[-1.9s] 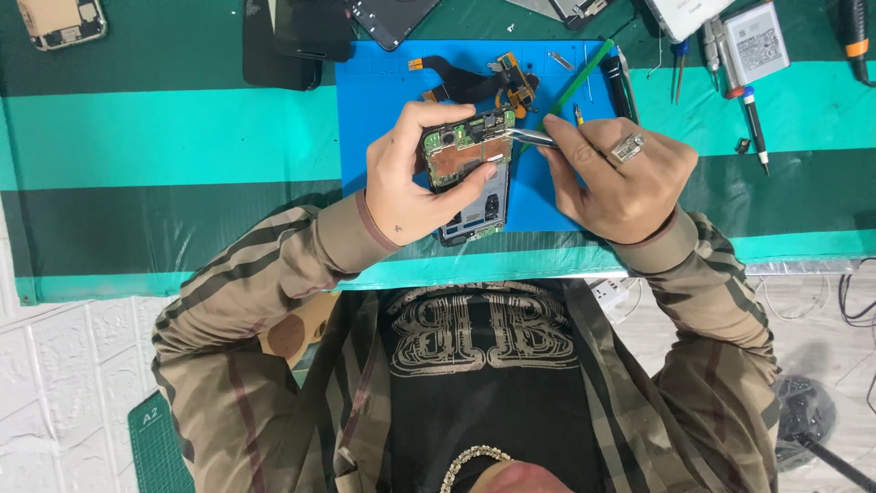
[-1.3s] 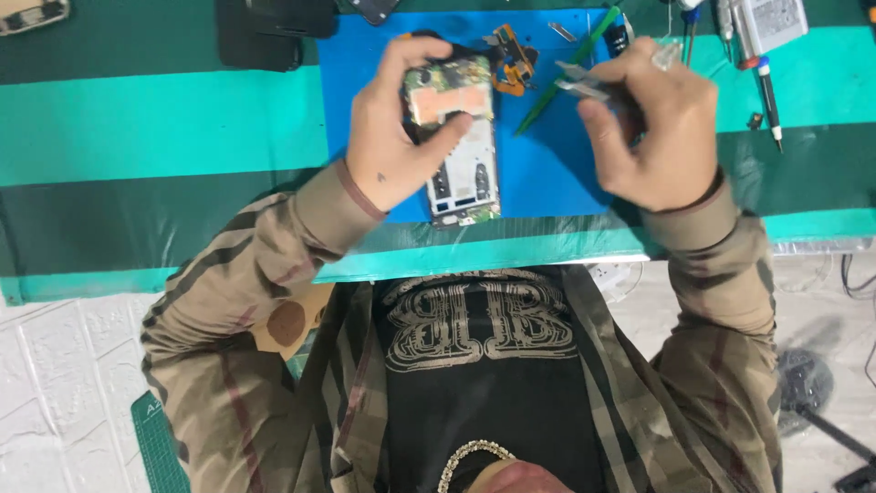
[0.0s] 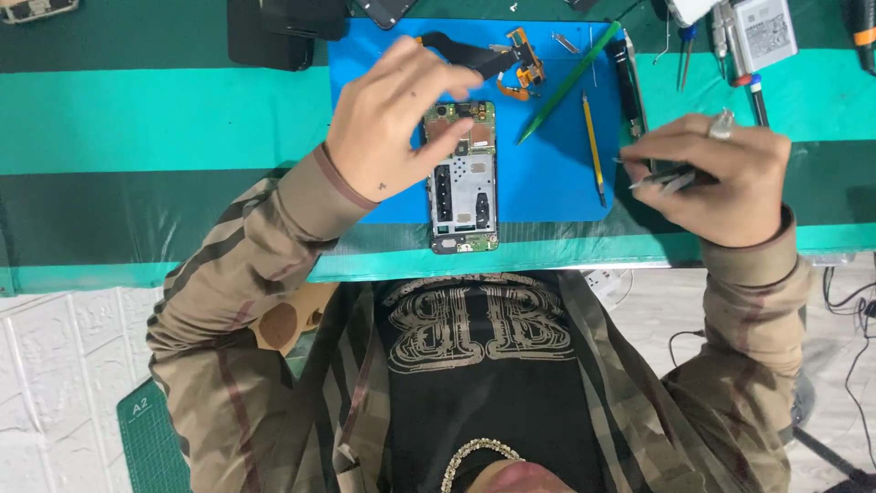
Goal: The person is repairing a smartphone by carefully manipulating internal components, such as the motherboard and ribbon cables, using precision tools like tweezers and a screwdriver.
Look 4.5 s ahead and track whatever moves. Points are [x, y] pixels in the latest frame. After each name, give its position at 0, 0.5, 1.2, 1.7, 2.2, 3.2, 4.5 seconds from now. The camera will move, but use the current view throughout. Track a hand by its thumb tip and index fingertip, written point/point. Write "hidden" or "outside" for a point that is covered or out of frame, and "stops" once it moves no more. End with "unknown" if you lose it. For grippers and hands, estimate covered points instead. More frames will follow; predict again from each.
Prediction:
opened smartphone with exposed motherboard: [461, 178] [461, 178] [461, 178] [461, 178] [463, 179] [478, 160] [472, 163]
metal tweezers: [665, 178] [552, 132] [586, 93] [586, 91] [568, 107] [541, 169] [550, 169]
small metal bracket: hidden [501, 174] [382, 48] [383, 56] stops
left hand: [472, 114]/[470, 89] [496, 159]/[495, 164] [378, 26]/[365, 35] [378, 20]/[373, 22] [453, 204]/[435, 106] [471, 163]/[485, 98] [464, 196]/[454, 198]
right hand: [621, 168]/[629, 154] [509, 168]/[529, 149] [545, 113]/[567, 111] [548, 112]/[569, 103] [537, 128]/[547, 114] [518, 186]/[527, 158] [542, 176]/[569, 126]

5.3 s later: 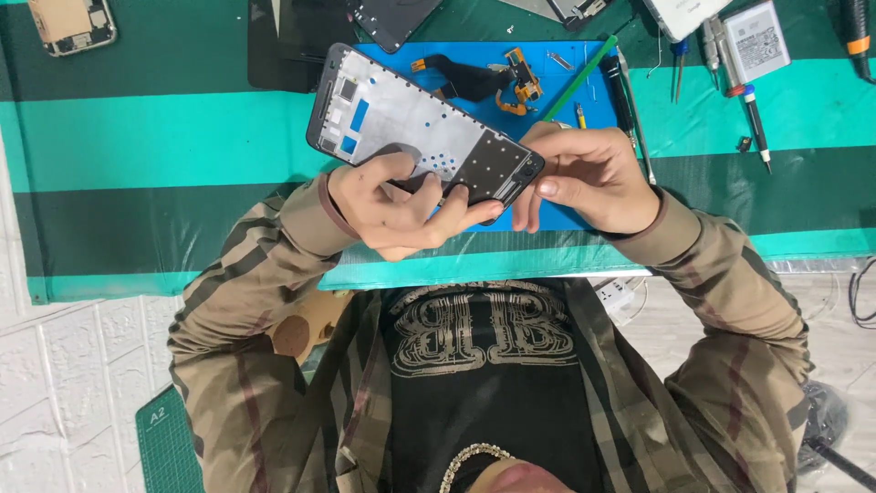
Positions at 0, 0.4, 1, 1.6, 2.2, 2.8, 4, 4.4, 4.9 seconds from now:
opened smartphone with exposed motherboard: [422, 131] [464, 133] [482, 163] [487, 183] [488, 185] [486, 185] [479, 179] stops
left hand: [490, 196]/[464, 198] [452, 153]/[462, 160] [481, 161]/[479, 101] [493, 184]/[493, 123] [496, 188]/[498, 129] [494, 186]/[497, 125] [480, 171]/[482, 111] stops
right hand: [540, 188]/[510, 164] [547, 175]/[526, 152] [546, 138]/[557, 111] [524, 148]/[538, 123] [521, 146]/[534, 125] [520, 146]/[532, 128] [520, 156]/[535, 116] [521, 151]/[538, 128] [521, 152]/[538, 129]

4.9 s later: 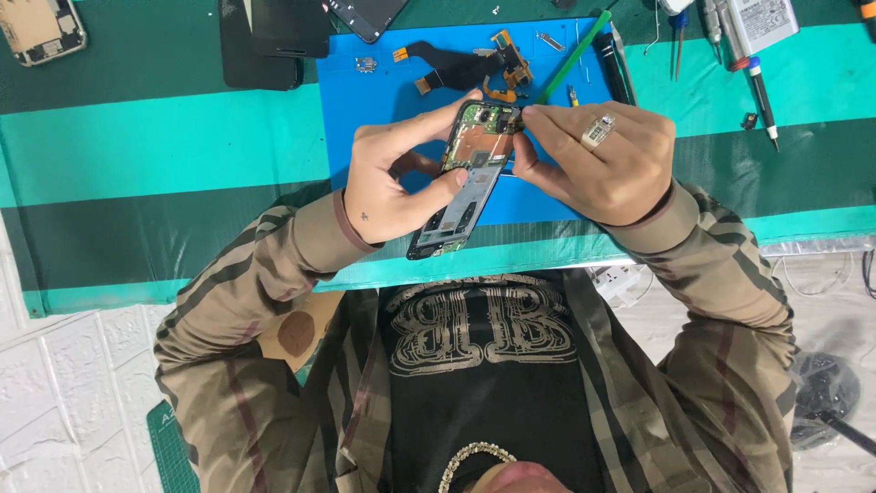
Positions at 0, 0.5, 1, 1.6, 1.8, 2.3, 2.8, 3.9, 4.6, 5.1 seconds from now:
opened smartphone with exposed motherboard: [465, 174] [437, 127] [431, 117] [452, 138] [452, 138] [452, 139] [452, 140] [451, 242] [451, 241] [453, 221]
metal tweezers: [509, 170] [526, 167] [553, 126] [530, 90] [524, 91] [524, 89] [536, 82] [510, 17] [487, 37] outside
tiny flex cable component: hidden hidden hidden [490, 63] [490, 63] [491, 66] [500, 58] [492, 12] [466, 39] [454, 41]
left hand: [470, 166]/[472, 101] [419, 104]/[402, 41] [412, 94]/[380, 28] [441, 127]/[420, 54] [437, 127]/[419, 54] [438, 129]/[424, 55] [440, 127]/[422, 49] [461, 215]/[507, 186] [459, 216]/[506, 183] [468, 197]/[498, 149]
right hand: [511, 140]/[527, 116] [513, 200]/[530, 160] [544, 133]/[557, 115] [544, 97]/[556, 87] [545, 97]/[555, 88] [550, 95]/[553, 87] [559, 93]/[568, 84] [556, 21]/[561, 21] [524, 34]/[527, 37] [566, 4]/outside

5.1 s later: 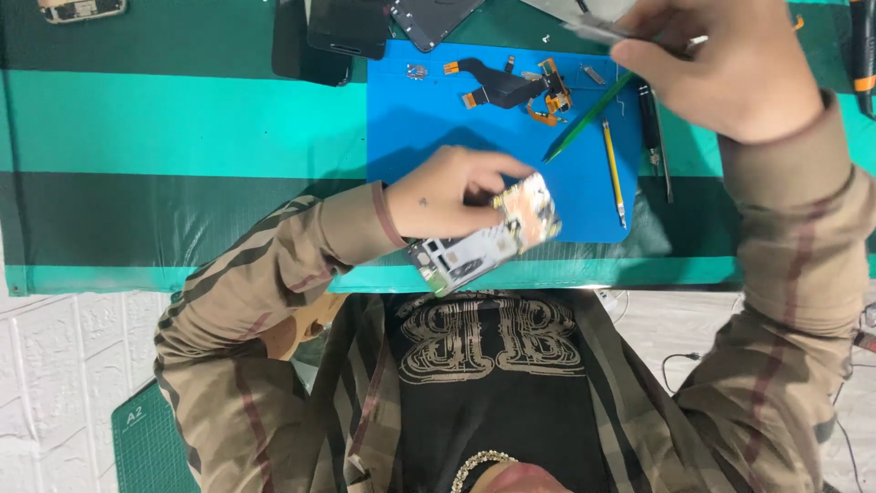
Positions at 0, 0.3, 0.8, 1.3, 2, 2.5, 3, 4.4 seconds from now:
opened smartphone with exposed motherboard: [487, 236] [517, 156] [530, 154] [536, 157] [534, 162] [533, 175] [537, 183] [541, 180]
metal tweezers: [605, 32] [632, 72] [598, 130] [598, 135] [597, 132] [641, 149] [595, 224] [584, 219]
left hand: [505, 214]/[539, 171] [504, 144]/[501, 99] [508, 159]/[526, 91] [516, 168]/[525, 101] [516, 171]/[523, 99] [517, 174]/[522, 99] [525, 197]/[534, 166] [525, 202]/[539, 169]
right hand: [621, 45]/[629, 33] [629, 98]/[654, 65] [596, 151]/[611, 122] [592, 148]/[610, 125] [588, 146]/[609, 124] [615, 158]/[644, 113] [563, 172]/[584, 142] [560, 170]/[579, 139]

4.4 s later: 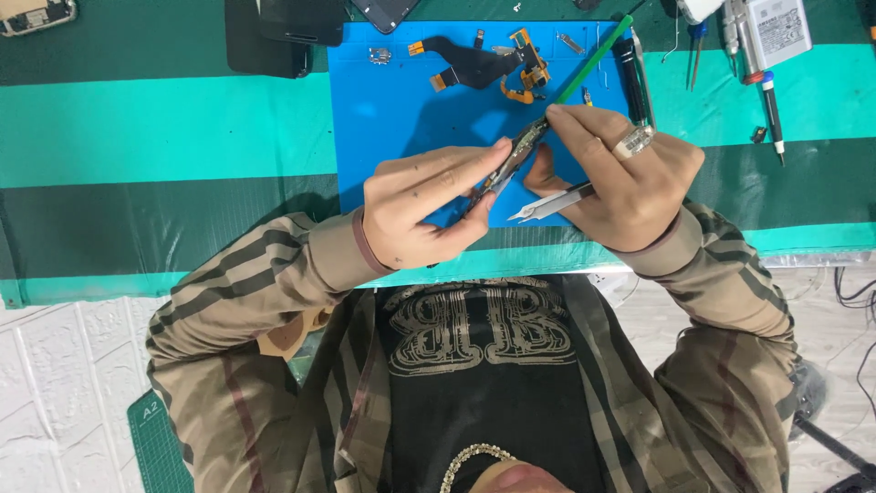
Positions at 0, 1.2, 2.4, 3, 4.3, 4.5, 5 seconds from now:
opened smartphone with exposed motherboard: [506, 164] [481, 135] [488, 144] [488, 144] [494, 128] [495, 134] [509, 159]
metal tweezers: [558, 203] [578, 93] [576, 114] [575, 113] [606, 112] [673, 124] [670, 103]
left hand: [494, 187]/[500, 154] [444, 130]/[431, 67] [450, 142]/[439, 85] [452, 142]/[441, 85] [446, 134]/[421, 80] [445, 139]/[416, 76] [466, 154]/[452, 84]
right hand: [531, 151]/[549, 117] [589, 84]/[596, 78] [586, 109]/[589, 97] [590, 99]/[591, 98] [605, 128]/[617, 83] [613, 133]/[609, 101] [583, 133]/[574, 133]

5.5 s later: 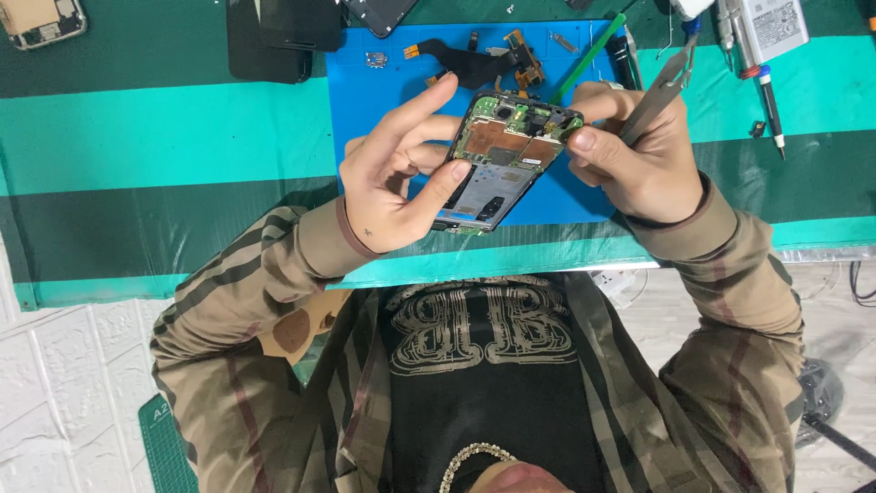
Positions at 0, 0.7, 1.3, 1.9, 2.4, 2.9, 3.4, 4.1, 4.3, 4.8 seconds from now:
opened smartphone with exposed motherboard: [501, 162] [497, 152] [496, 159] [481, 156] [483, 155] [479, 155] [485, 158] [490, 161] stops
metal tweezers: [658, 97] [657, 120] [653, 116] [609, 95] [580, 107] [576, 119] [585, 124] [612, 115] [623, 102] [653, 92]
left hand: [459, 161]/[440, 91] [457, 161]/[458, 131] [459, 166]/[461, 127] [458, 146]/[450, 101] [461, 142]/[465, 102] [463, 146]/[468, 113] [464, 150]/[471, 120] [465, 149]/[475, 104] [461, 149]/[469, 103] [465, 153]/[474, 112]
right hand: [575, 131]/[567, 142] [568, 160]/[558, 140] [569, 152]/[563, 143] [597, 111]/[573, 71] [579, 106]/[582, 83] [593, 119]/[572, 102] [576, 128]/[586, 105] [605, 125]/[609, 96] [607, 112]/[616, 89] [573, 142]/[604, 119]

